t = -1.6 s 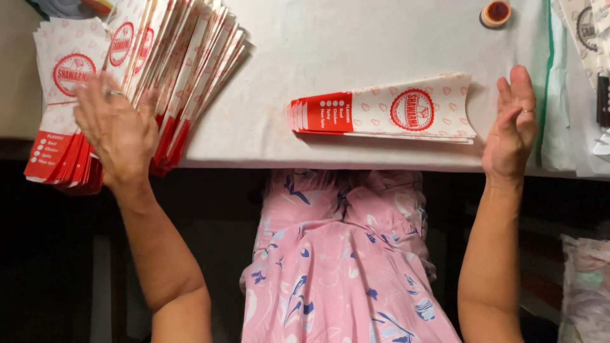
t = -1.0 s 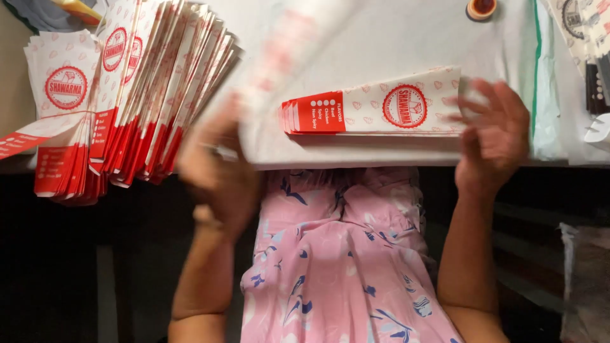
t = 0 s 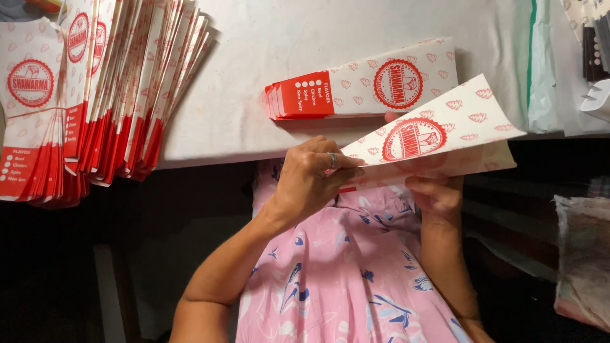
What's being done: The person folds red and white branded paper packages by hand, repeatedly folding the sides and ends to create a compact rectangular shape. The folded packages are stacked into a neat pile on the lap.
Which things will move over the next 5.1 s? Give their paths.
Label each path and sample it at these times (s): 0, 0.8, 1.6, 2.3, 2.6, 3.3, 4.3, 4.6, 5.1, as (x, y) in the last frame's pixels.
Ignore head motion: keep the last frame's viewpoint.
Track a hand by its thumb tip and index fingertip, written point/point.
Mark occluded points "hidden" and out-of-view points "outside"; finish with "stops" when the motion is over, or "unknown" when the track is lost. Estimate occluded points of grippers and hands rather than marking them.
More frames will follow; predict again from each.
bunch of red and white shawarma wrappers: (415, 148) (410, 173) (426, 214) (406, 162) (408, 167) (421, 232) (408, 170) (407, 169) (446, 247)
red and white shawarma wrapper: hidden (410, 157) (369, 83) (368, 89) (368, 89) (368, 89) hidden hidden hidden
red and white shawarma wrapper: hidden hidden hidden hidden hidden (397, 136) (370, 88) (370, 88) hidden
red and white shawarma wrapper: hidden hidden hidden hidden hidden hidden hidden (413, 149) (385, 94)
left hand: (355, 170)/(356, 170) (361, 187)/(349, 181) (360, 99)/(346, 103) (364, 171)/(360, 168) (364, 172)/(363, 168) (366, 130)/(359, 131) (365, 162)/(365, 166) (361, 168)/(357, 167) (355, 58)/(351, 62)
right hand: (405, 184)/(437, 108) (456, 179)/(474, 154) (533, 215)/(507, 202) (452, 153)/(462, 149) (454, 174)/(511, 139) (475, 207)/(493, 221) (445, 165)/(469, 142) (448, 176)/(508, 147) (546, 251)/(512, 233)

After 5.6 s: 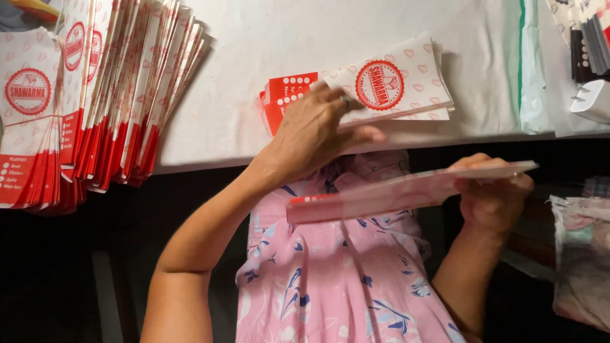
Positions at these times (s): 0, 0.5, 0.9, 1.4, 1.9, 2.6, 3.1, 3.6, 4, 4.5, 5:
bunch of red and white shawarma wrappers: (405, 193) (404, 175) (403, 171) (418, 233) (423, 219) (399, 170) (398, 175) (434, 251) (400, 195) (393, 177) (397, 181)
red and white shawarma wrapper: hidden hidden hidden (387, 124) (363, 90) (361, 90) (361, 90) hidden hidden hidden hidden
red and white shawarma wrapper: hidden hidden hidden hidden hidden hidden hidden (369, 82) (358, 89) stops
left hand: (381, 143)/(361, 117) (360, 170)/(363, 173) (363, 173)/(358, 171) (350, 123)/(342, 122) (362, 120)/(346, 106) (366, 174)/(362, 167) (369, 177)/(352, 172) (360, 68)/(346, 70) (374, 133)/(343, 133) (359, 172)/(355, 170) (358, 161)/(354, 154)
right hand: (464, 180)/(467, 177) (447, 172)/(469, 165) (451, 179)/(509, 152) (535, 205)/(529, 165) (513, 206)/(481, 193) (447, 180)/(505, 156) (444, 182)/(477, 157) (516, 231)/(490, 212) (455, 172)/(462, 166) (442, 177)/(495, 143) (453, 189)/(476, 139)

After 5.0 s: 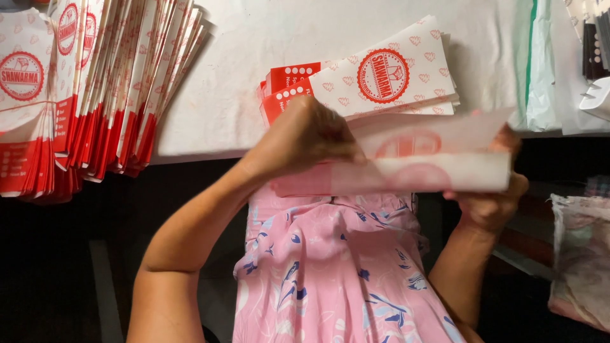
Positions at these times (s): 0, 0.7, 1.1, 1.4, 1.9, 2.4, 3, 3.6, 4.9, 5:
bunch of red and white shawarma wrappers: (400, 178) (407, 204) (399, 182) (400, 167) (402, 174) (403, 180) (424, 236) (397, 176) (434, 242) (425, 231)
red and white shawarma wrapper: (400, 145) (370, 81) (364, 81) (364, 81) (364, 81) (364, 81) hidden hidden hidden hidden
red and white shawarma wrapper: hidden hidden hidden hidden (408, 154) (405, 156) (368, 75) (356, 84) hidden hidden
left hand: (362, 158)/(357, 150) (377, 116)/(338, 109) (370, 171)/(365, 174) (370, 172)/(366, 168) (373, 179)/(357, 172) (377, 186)/(353, 171) (363, 78)/(336, 77) (365, 173)/(363, 170) (345, 57)/(339, 64) (347, 80)/(339, 79)
right hand: (457, 187)/(482, 137) (490, 189)/(471, 186) (443, 174)/(456, 164) (450, 182)/(509, 151) (446, 179)/(475, 165) (444, 185)/(471, 152) (512, 222)/(478, 204) (446, 172)/(483, 149) (518, 216)/(492, 211) (514, 207)/(482, 201)

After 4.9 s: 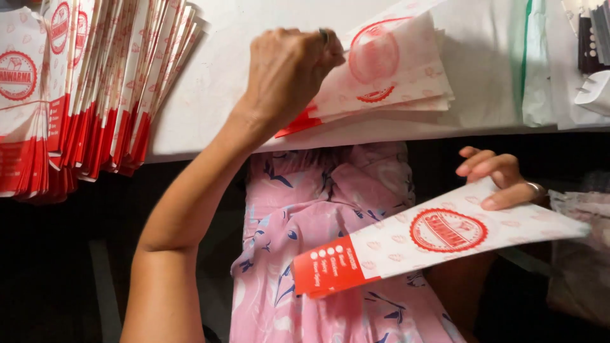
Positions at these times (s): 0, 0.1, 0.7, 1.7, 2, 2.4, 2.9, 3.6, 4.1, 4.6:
bunch of red and white shawarma wrappers: (431, 238) (422, 227) (398, 161) (423, 186) (433, 188) (409, 154) (361, 92) (362, 83) stops
red and white shawarma wrapper: (362, 62) (364, 59) (357, 83) hidden hidden hidden hidden hidden hidden hidden
red and white shawarma wrapper: hidden hidden hidden (365, 82) (357, 89) (353, 88) hidden hidden hidden hidden
left hand: (340, 52)/(334, 60) (343, 76)/(335, 75) (357, 154)/(352, 154) (339, 69)/(334, 74) (343, 95)/(336, 93) (346, 139)/(334, 142) (327, 137)/(307, 98) (298, 118)/(315, 41) (359, 96)/(339, 35) (328, 105)/(318, 66)
right hand: (515, 211)/(489, 207) (511, 203)/(479, 197) (446, 160)/(477, 135) (532, 209)/(527, 205) (527, 201)/(496, 188) (489, 139)/(485, 138) (459, 79)/(414, 70) (405, 127)/(359, 40) (363, 86)/(358, 33) (376, 93)/(383, 46)

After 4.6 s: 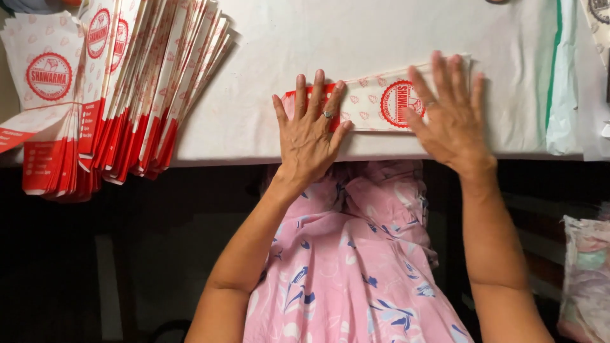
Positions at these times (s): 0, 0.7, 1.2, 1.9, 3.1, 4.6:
bunch of red and white shawarma wrappers: hidden (91, 64) (221, 72) (439, 164) (436, 289) (412, 191)
red and white shawarma wrapper: hidden hidden hidden hidden (415, 116) (386, 96)
left hand: (350, 121)/(342, 83) (143, 75)/(79, 56) (206, 115)/(206, 92) (378, 188)/(380, 170) (358, 89)/(356, 93) (379, 190)/(368, 181)
right hand: (398, 111)/(408, 66) (509, 98)/(520, 65) (509, 113)/(533, 88) (454, 133)/(422, 126) (544, 279)/(533, 278) (462, 196)/(523, 172)

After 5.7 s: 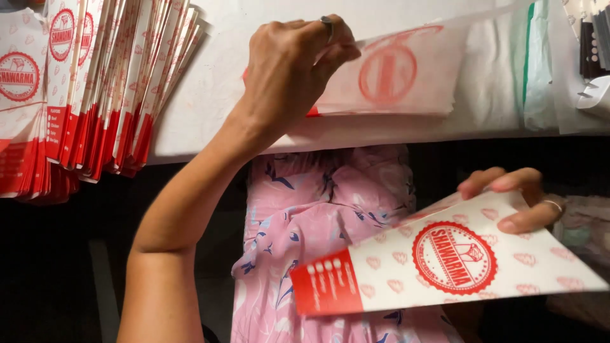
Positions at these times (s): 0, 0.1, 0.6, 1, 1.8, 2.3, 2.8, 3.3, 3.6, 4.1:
bunch of red and white shawarma wrappers: (434, 265) (427, 252) (397, 172) (398, 171) (408, 193) (415, 196) (404, 176) (396, 176) (396, 178) (397, 182)
red and white shawarma wrapper: (374, 74) (369, 61) (360, 76) (360, 76) (360, 76) hidden hidden hidden hidden hidden
red and white shawarma wrapper: hidden hidden hidden hidden (394, 133) (373, 78) (365, 87) stops
left hand: (358, 49)/(343, 55) (360, 51)/(340, 56) (363, 168)/(363, 162) (354, 161)/(356, 164) (347, 126)/(343, 125) (354, 99)/(345, 98) (365, 173)/(364, 169) (362, 175)/(357, 168) (360, 179)/(355, 172) (360, 162)/(345, 157)
right hand: (522, 248)/(507, 229) (513, 235)/(495, 217) (449, 154)/(462, 143) (450, 156)/(471, 137) (471, 210)/(502, 163) (502, 200)/(482, 189) (450, 165)/(457, 149) (444, 173)/(491, 147) (444, 180)/(495, 149) (456, 185)/(475, 169)

